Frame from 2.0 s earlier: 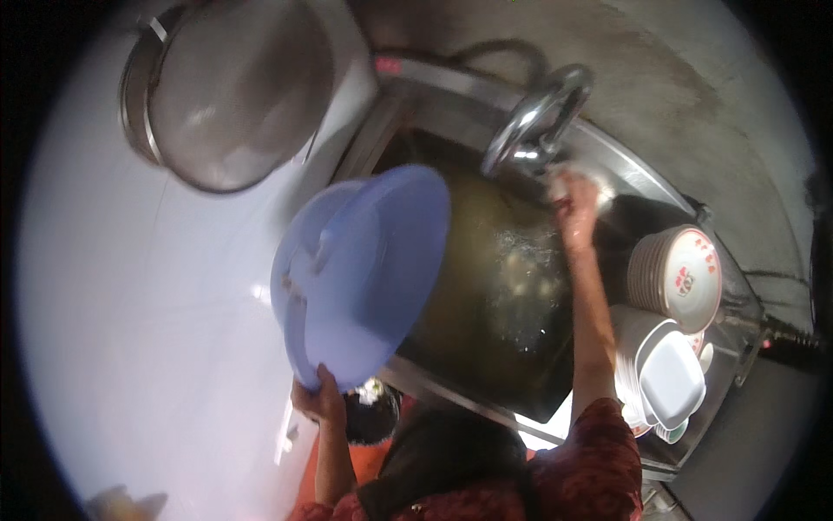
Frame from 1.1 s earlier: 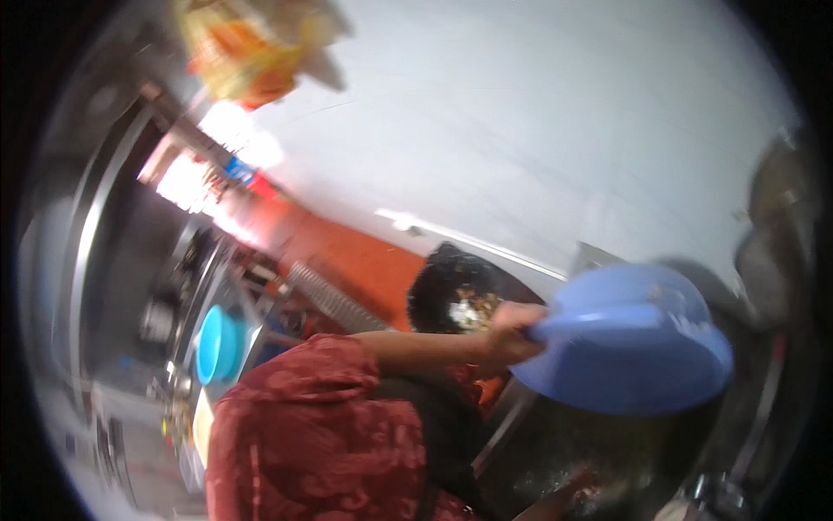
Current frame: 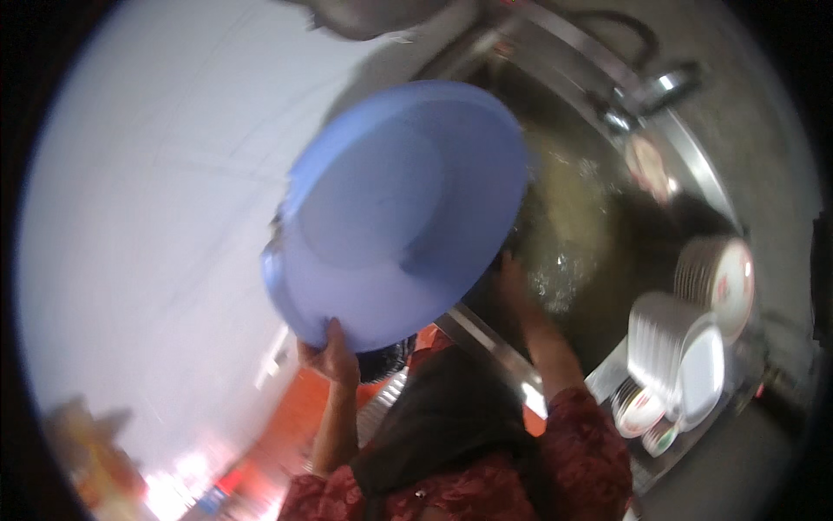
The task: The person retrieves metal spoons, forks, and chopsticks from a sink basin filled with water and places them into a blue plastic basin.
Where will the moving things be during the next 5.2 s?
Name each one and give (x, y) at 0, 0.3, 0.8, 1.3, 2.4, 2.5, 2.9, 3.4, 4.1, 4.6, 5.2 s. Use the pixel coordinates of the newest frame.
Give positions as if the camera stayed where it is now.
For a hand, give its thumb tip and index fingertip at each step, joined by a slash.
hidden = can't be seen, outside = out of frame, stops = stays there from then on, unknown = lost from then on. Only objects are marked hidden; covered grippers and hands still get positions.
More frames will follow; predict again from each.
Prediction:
blue plastic basin: (394, 215) (349, 249) (352, 269) (330, 289) (350, 272) (349, 271) (340, 283) (337, 289) (330, 283) (338, 274) (330, 272)
bunch of black chopsticks and spoons: hidden (534, 227) hidden hidden hidden hidden (477, 224) (505, 225) (541, 228) (482, 261) (508, 262)
left hand: (331, 326)/(325, 325) (288, 350)/(276, 332) (292, 349)/(295, 331) (290, 350)/(299, 341) (305, 351)/(293, 327) (303, 349)/(291, 329) (303, 356)/(288, 331) (298, 363)/(288, 334) (286, 344)/(281, 326) (294, 343)/(286, 324) (281, 334)/(282, 325)
right hand: (493, 271)/(506, 249) (521, 244)/(545, 227) (468, 272)/(473, 259) (523, 215)/(539, 201) (483, 306)/(496, 286) (474, 293)/(483, 281) (463, 221)/(466, 199) (420, 229)/(431, 209) (534, 246)/(551, 228) (478, 282)/(480, 275) (503, 321)/(505, 305)

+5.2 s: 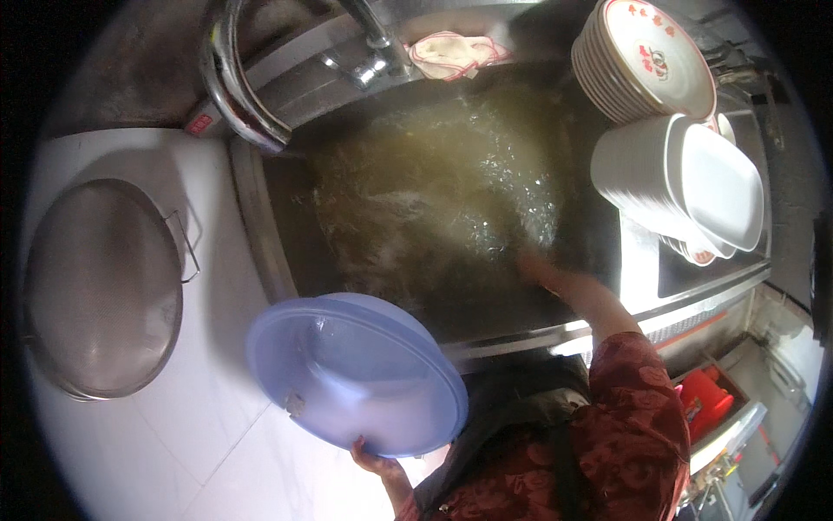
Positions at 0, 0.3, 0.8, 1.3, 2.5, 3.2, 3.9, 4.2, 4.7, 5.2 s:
blue plastic basin: (358, 375) (357, 378) (355, 384) (360, 376) (357, 374) (352, 376) (353, 371) (354, 370) (349, 385) (358, 358)
bunch of black chopsticks and spoons: (475, 226) (484, 217) (465, 227) (448, 235) hidden hidden hidden hidden (446, 238) (485, 247)
right hand: (525, 265)/(514, 250) (493, 240)/(485, 219) (457, 184)/(461, 164) (473, 259)/(464, 246) (452, 278)/(445, 266) (514, 177)/(524, 164) (491, 256)/(495, 220) (493, 281)/(496, 244) (467, 258)/(471, 247) (507, 258)/(510, 254)

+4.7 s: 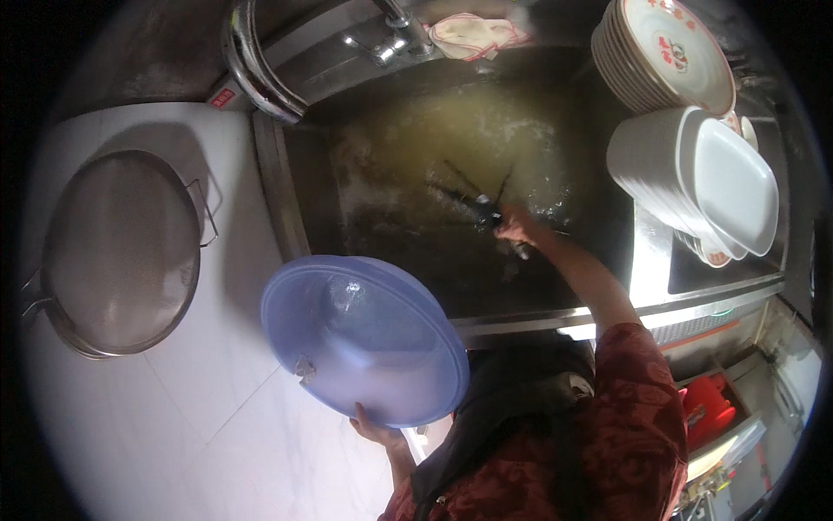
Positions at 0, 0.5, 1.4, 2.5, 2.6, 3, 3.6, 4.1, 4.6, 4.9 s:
blue plastic basin: (364, 341) (378, 315) (378, 306) (393, 296) (386, 301) (384, 314) (382, 321) (380, 317) stops
bunch of black chopsticks and spoons: (482, 208) (519, 223) (552, 196) (414, 312) (402, 296) (388, 302) stops
bunch of black chopsticks and spoons: hidden hidden hidden hidden hidden hidden hidden hidden (500, 239) (517, 185)
left hand: (370, 408)/(362, 403) (371, 388)/(365, 382) (365, 390)/(359, 374) (395, 385)/(366, 371) (391, 391)/(363, 376) (389, 404)/(375, 386) (388, 412)/(387, 398) (390, 403)/(386, 386) (394, 394)/(385, 379) (391, 400)/(379, 383)
right hand: (499, 232)/(505, 221) (539, 238)/(543, 235) (560, 239)/(565, 228) (421, 312)/(421, 291) (414, 310)/(405, 278) (564, 150)/(580, 145) (523, 195)/(504, 188) (545, 240)/(546, 227) (527, 243)/(524, 243) (529, 213)/(532, 204)

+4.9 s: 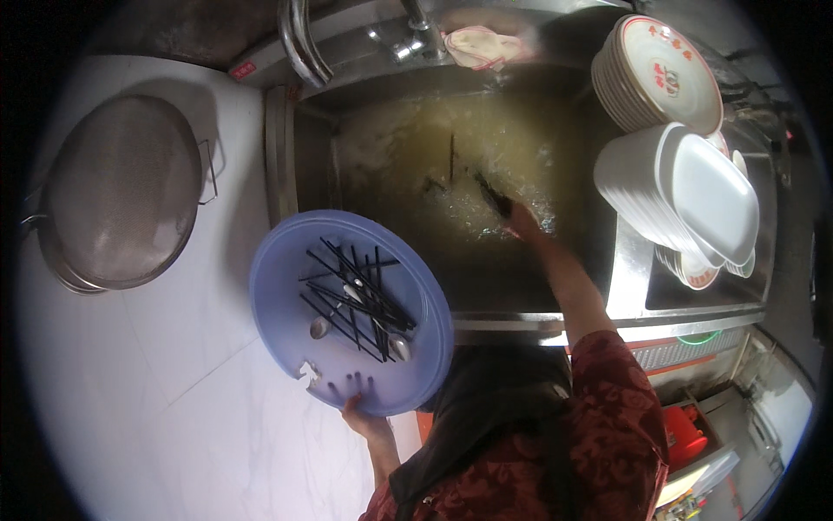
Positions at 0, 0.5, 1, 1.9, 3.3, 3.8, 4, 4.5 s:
blue plastic basin: (351, 313) (358, 302) (355, 297) (365, 294) (359, 316) (356, 310) (359, 305) (354, 300)
bunch of black chopsticks and spoons: (495, 198) (525, 210) (520, 219) (381, 272) (382, 289) (381, 282) (386, 278) (380, 271)
bunch of large metal spoons and chopsticks: hidden hidden hidden hidden hidden hidden (529, 226) (489, 206)
left hand: (359, 397)/(348, 380) (348, 384)/(334, 377) (351, 382)/(344, 369) (356, 381)/(338, 366) (356, 397)/(354, 382) (356, 394)/(355, 377) (358, 389)/(356, 373) (356, 387)/(340, 371)
right hand: (504, 226)/(508, 217) (529, 246)/(529, 231) (532, 249)/(533, 245) (384, 263)/(378, 227) (452, 270)/(436, 250) (480, 260)/(477, 242) (492, 239)/(495, 231) (509, 233)/(514, 229)

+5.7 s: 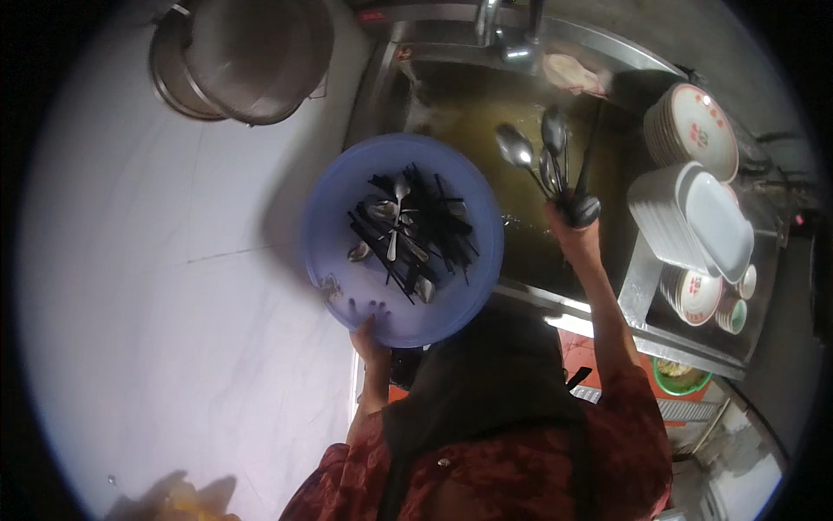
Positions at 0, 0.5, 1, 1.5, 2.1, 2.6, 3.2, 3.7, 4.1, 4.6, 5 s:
blue plastic basin: (402, 240) (407, 238) (396, 252) (391, 256) (385, 261) (392, 251) (402, 238) (406, 237) (397, 248) (398, 267) (390, 272)
bunch of large metal spoons and chopsticks: (553, 167) (408, 236) (394, 233) (391, 231) (384, 235) (392, 226) (401, 216) hidden hidden hidden hidden
bunch of metal spoons and chopsticks: hidden hidden hidden hidden (516, 234) (549, 203) (576, 204) (404, 196) (399, 238) (410, 258) (402, 260)
left hand: (370, 319)/(364, 303) (376, 317)/(368, 300) (370, 327)/(364, 313) (370, 331)/(366, 317) (369, 336)/(361, 321) (367, 329)/(359, 314) (371, 318)/(367, 304) (372, 315)/(370, 303) (367, 324)/(366, 312) (369, 333)/(367, 319) (362, 337)/(365, 325)
right hand: (544, 216)/(547, 210) (415, 253)/(419, 228) (559, 205)/(574, 190) (527, 272)/(536, 257) (529, 252)/(531, 248) (538, 229)/(543, 232) (559, 239)/(565, 233) (407, 242)/(415, 224) (440, 213)/(447, 178) (521, 171)/(536, 163) (471, 219)/(476, 207)

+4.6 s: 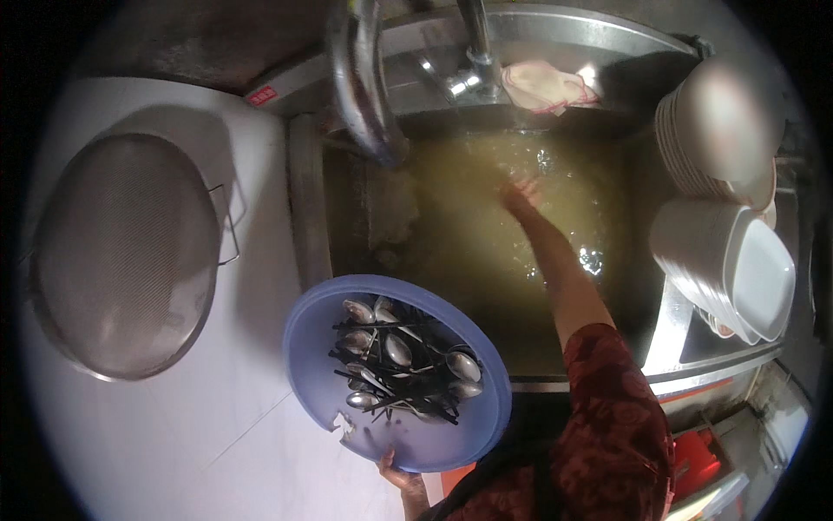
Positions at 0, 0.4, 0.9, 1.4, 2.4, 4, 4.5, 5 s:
blue plastic basin: (397, 373) (390, 380) (384, 377) (380, 369) (396, 348) (393, 382) (390, 385) (386, 369)
bunch of metal spoons and chopsticks: (406, 358) (399, 363) (394, 359) (388, 355) (409, 332) hidden hidden hidden
bunch of black chopsticks: hidden hidden hidden (502, 304) (558, 266) (401, 373) (396, 374) (393, 357)
left hand: (389, 451)/(383, 433) (384, 457)/(384, 440) (386, 454)/(385, 443) (384, 446)/(377, 430) (385, 437)/(377, 419) (404, 462)/(385, 450) (406, 462)/(385, 454) (387, 450)/(375, 434)
right hand: (497, 200)/(511, 184) (459, 275)/(460, 258) (488, 322)/(487, 313) (511, 315)/(512, 306) (569, 299)/(569, 279) (415, 196)/(423, 170) (447, 308)/(440, 288) (519, 299)/(516, 284)

